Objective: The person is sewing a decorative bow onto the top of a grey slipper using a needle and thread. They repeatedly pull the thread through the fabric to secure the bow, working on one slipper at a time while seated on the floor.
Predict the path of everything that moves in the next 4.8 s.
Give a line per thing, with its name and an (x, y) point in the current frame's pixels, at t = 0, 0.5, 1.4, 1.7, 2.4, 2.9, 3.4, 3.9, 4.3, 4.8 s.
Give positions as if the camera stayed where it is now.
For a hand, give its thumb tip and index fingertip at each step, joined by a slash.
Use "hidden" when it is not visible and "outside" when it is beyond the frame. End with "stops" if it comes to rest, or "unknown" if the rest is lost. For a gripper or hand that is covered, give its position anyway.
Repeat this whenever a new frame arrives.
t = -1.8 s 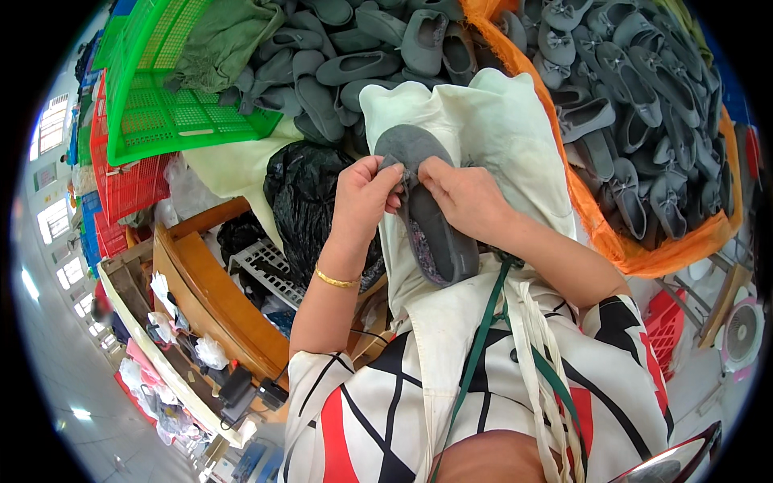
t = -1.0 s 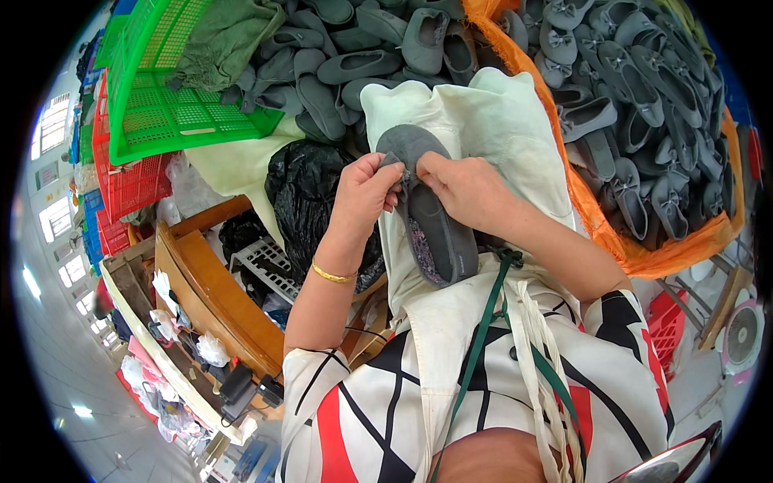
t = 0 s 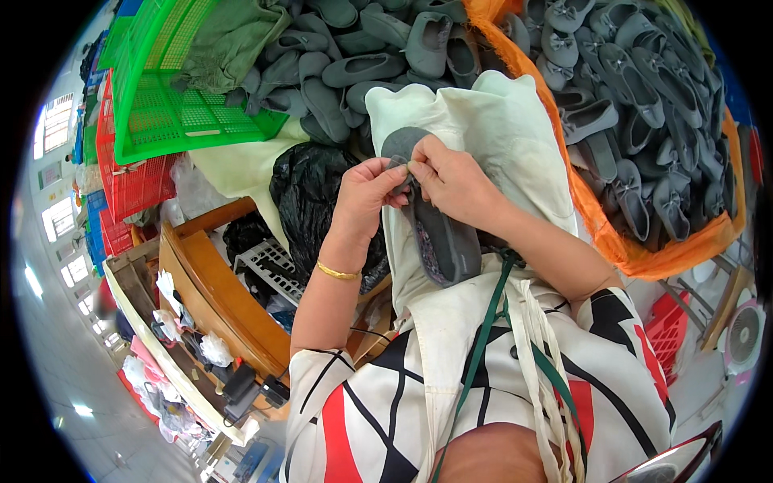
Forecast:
grey slipper: (437, 217) (441, 218) (437, 205) (435, 205) (459, 217) (461, 219) (468, 223) (463, 236) (471, 233) (470, 251)
sewing needle with thread: (407, 167) (398, 135) (491, 120) (447, 101) (486, 192) hidden hidden hidden hidden hidden
left hand: (402, 166)/(406, 167) (410, 165)/(411, 172) (412, 177)/(409, 158) (420, 186)/(410, 158) (458, 180)/(466, 159) (477, 194)/(492, 183) (477, 193)/(483, 182) (480, 208)/(479, 196) (485, 203)/(488, 192) (487, 211)/(492, 194)
right hand: (415, 167)/(423, 166) (400, 132)/(406, 132) (499, 136)/(500, 123) (451, 111)/(453, 115) (506, 160)/(502, 176) (534, 185)/(525, 204) (528, 187)/(520, 200) (536, 181)/(532, 194) (543, 190)/(539, 205) (539, 226)/(538, 223)

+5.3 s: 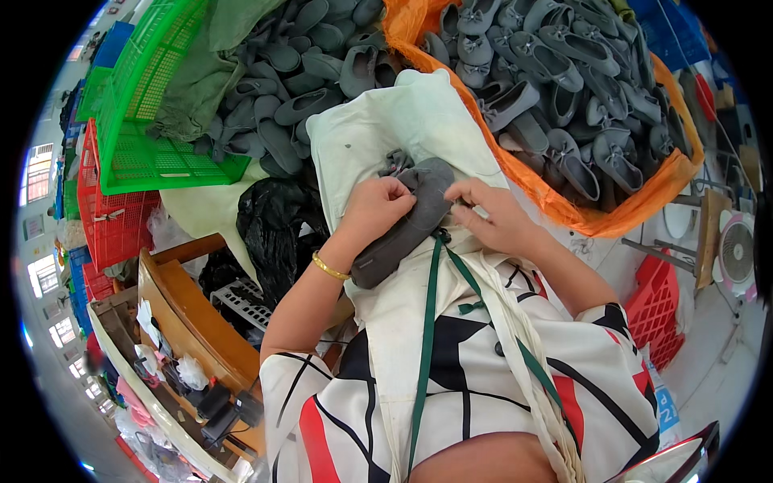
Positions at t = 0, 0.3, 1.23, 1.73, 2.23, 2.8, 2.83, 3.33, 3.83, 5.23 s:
sewing needle with thread: (447, 198) (420, 189) (415, 186) (445, 162) (492, 204) (438, 220) (439, 210) (413, 177) (425, 160) hidden
left hand: (411, 198)/(405, 201) (409, 202)/(403, 205) (403, 199)/(402, 200) (412, 190)/(395, 203) (423, 186)/(401, 178) (412, 180)/(410, 191) (411, 180)/(409, 191) (405, 184)/(405, 189) (406, 189)/(407, 193) (411, 176)/(407, 178)
right hand: (455, 213)/(451, 207) (434, 192)/(433, 188) (422, 181)/(419, 179) (450, 164)/(452, 161) (490, 183)/(490, 186) (450, 224)/(448, 222) (449, 213)/(448, 211) (427, 189)/(426, 185) (429, 164)/(427, 167) (438, 232)/(456, 217)

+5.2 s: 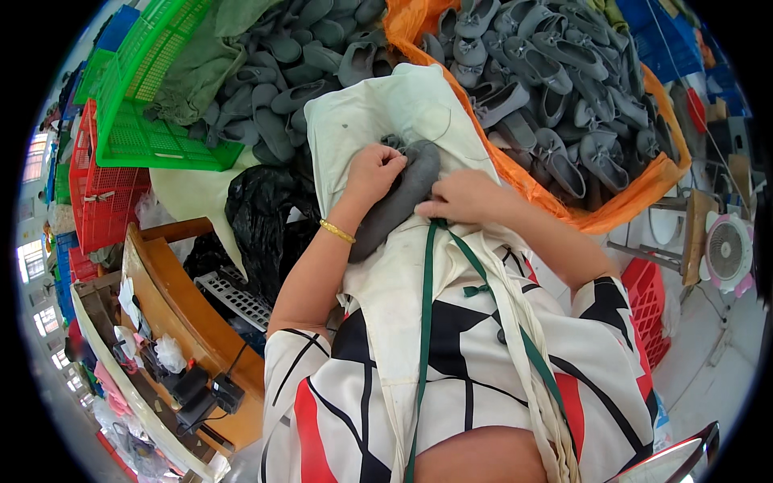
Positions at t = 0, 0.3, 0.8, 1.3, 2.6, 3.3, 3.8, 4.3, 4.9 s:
grey slipper: (399, 203) (399, 201) (397, 205) (396, 204) (403, 198) (385, 188) (362, 202) (384, 184) (618, 109)
small thread snips: (435, 215) (448, 198) (426, 162) (422, 164) hidden hidden hidden hidden (428, 200)
left hand: (403, 160)/(399, 162) (402, 159)/(400, 165) (401, 162)/(401, 166) (400, 163)/(402, 165) (398, 183)/(405, 177) (390, 199)/(387, 183) (409, 213)/(403, 207) (407, 202)/(391, 205) (417, 180)/(418, 176)
right hand: (427, 213)/(446, 201) (459, 209)/(460, 193) (427, 170)/(435, 159) (423, 171)/(432, 164) (426, 180)/(421, 169) (416, 171)/(420, 157) (409, 194)/(412, 175) (417, 184)/(432, 176) (606, 145)/(594, 146)

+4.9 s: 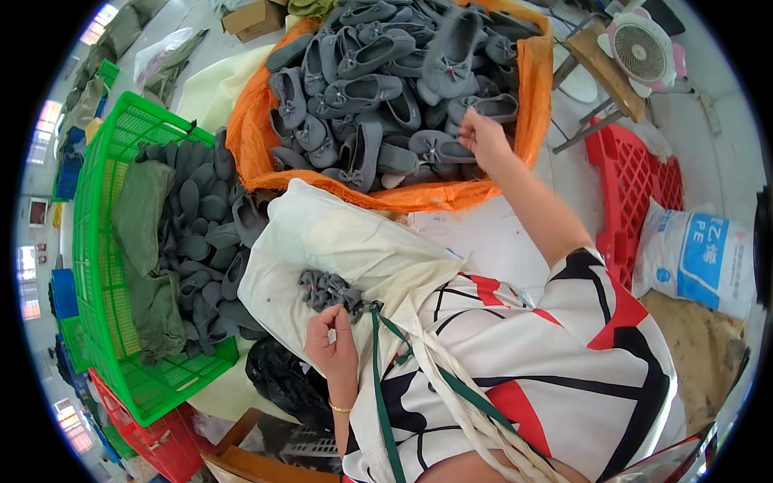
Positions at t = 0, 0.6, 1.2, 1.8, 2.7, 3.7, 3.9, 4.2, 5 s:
grey slipper: (452, 58) (474, 75) stops
grey fabric bow: hidden (311, 296) (315, 314) (315, 306) (328, 327) (333, 333) (336, 335) (341, 335) (343, 333)
sewing needle with thread: hidden hidden (306, 286) (314, 294) (325, 316) (331, 325) (334, 328) stops
left hand: (341, 313)/(339, 310) (316, 297)/(312, 298) (309, 316)/(308, 313) (313, 314)/(295, 306) (325, 334)/(313, 325) (333, 339)/(319, 331) (336, 340)/(323, 332) (339, 342)/(326, 334) (344, 341)/(333, 333)
right hand: (468, 105)/(462, 115) (355, 239)/(354, 236) (315, 295)/(318, 293) (316, 293)/(319, 296) (335, 312)/(332, 312) (340, 318)/(335, 322) (337, 322)/(336, 325) (346, 324)/(345, 327) (345, 323)/(349, 326)

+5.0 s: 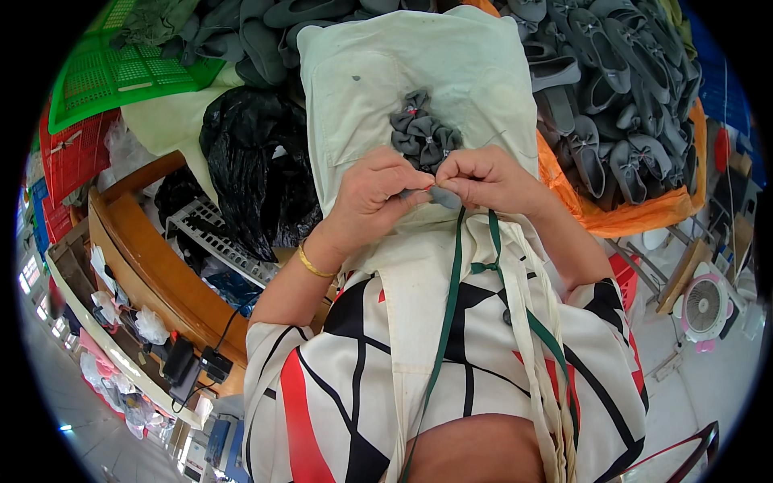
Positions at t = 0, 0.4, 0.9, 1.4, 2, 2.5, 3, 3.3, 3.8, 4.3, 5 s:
grey slipper: outside outside outside outside outside outside outside outside (349, 6) (368, 147) (373, 144)
grey fabric bow: (435, 193) (445, 188) (441, 181) (418, 175) (403, 142) (437, 105) (452, 75) (455, 73) (388, 76) (394, 91) (381, 154)
sewing needle with thread: (435, 182) (433, 178) (430, 171) (427, 165) (553, 112) (457, 90) (472, 71) (476, 70) (420, 66) (420, 87) (464, 151)
left hand: (425, 200)/(431, 185) (433, 193)/(434, 183) (441, 196)/(440, 187) (427, 184)/(428, 170) (409, 142)/(404, 134) (426, 113)/(427, 102) (409, 7)/(408, 2) (394, 2)/outside outside/(354, 4) (386, 150)/(387, 144) (382, 129)/(382, 117)
right hand: (446, 187)/(444, 192) (454, 185)/(448, 183) (447, 185)/(431, 159) (449, 184)/(448, 180) (573, 102)/(565, 99) (459, 95)/(463, 95) (478, 75)/(479, 73) (478, 74)/(478, 73) (431, 73)/(428, 66) (419, 92)/(413, 95) (473, 148)/(468, 152)

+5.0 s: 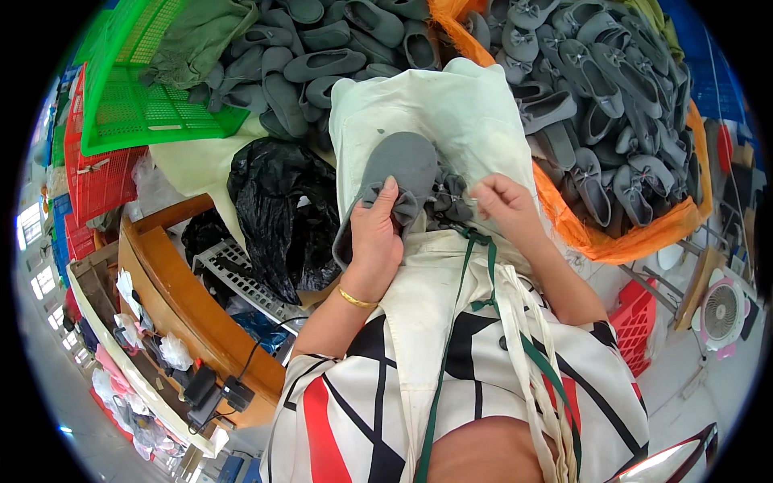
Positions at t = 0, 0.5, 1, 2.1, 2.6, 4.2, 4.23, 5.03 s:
grey slipper: (386, 193) (386, 195) (388, 196) (390, 199) (391, 202) (426, 149) (425, 149) (427, 158)
grey fabric bow: (394, 203) (397, 205) (400, 207) (402, 210) (402, 213) (436, 198) (435, 198) (435, 190)
sewing needle with thread: (469, 196) (421, 188) (417, 187) (416, 191) (417, 192) (448, 195) (448, 195) (481, 183)
left hand: (393, 180)/(393, 168) (396, 184)/(393, 176) (399, 185)/(395, 176) (401, 189)/(401, 179) (404, 191)/(404, 180) (456, 209)/(445, 191) (453, 208)/(442, 191) (427, 190)/(436, 197)
right hand: (476, 192)/(472, 196) (432, 195)/(428, 191) (433, 195)/(427, 190) (432, 199)/(426, 193) (427, 197)/(427, 190) (455, 200)/(459, 194) (454, 199)/(460, 193) (488, 183)/(482, 185)

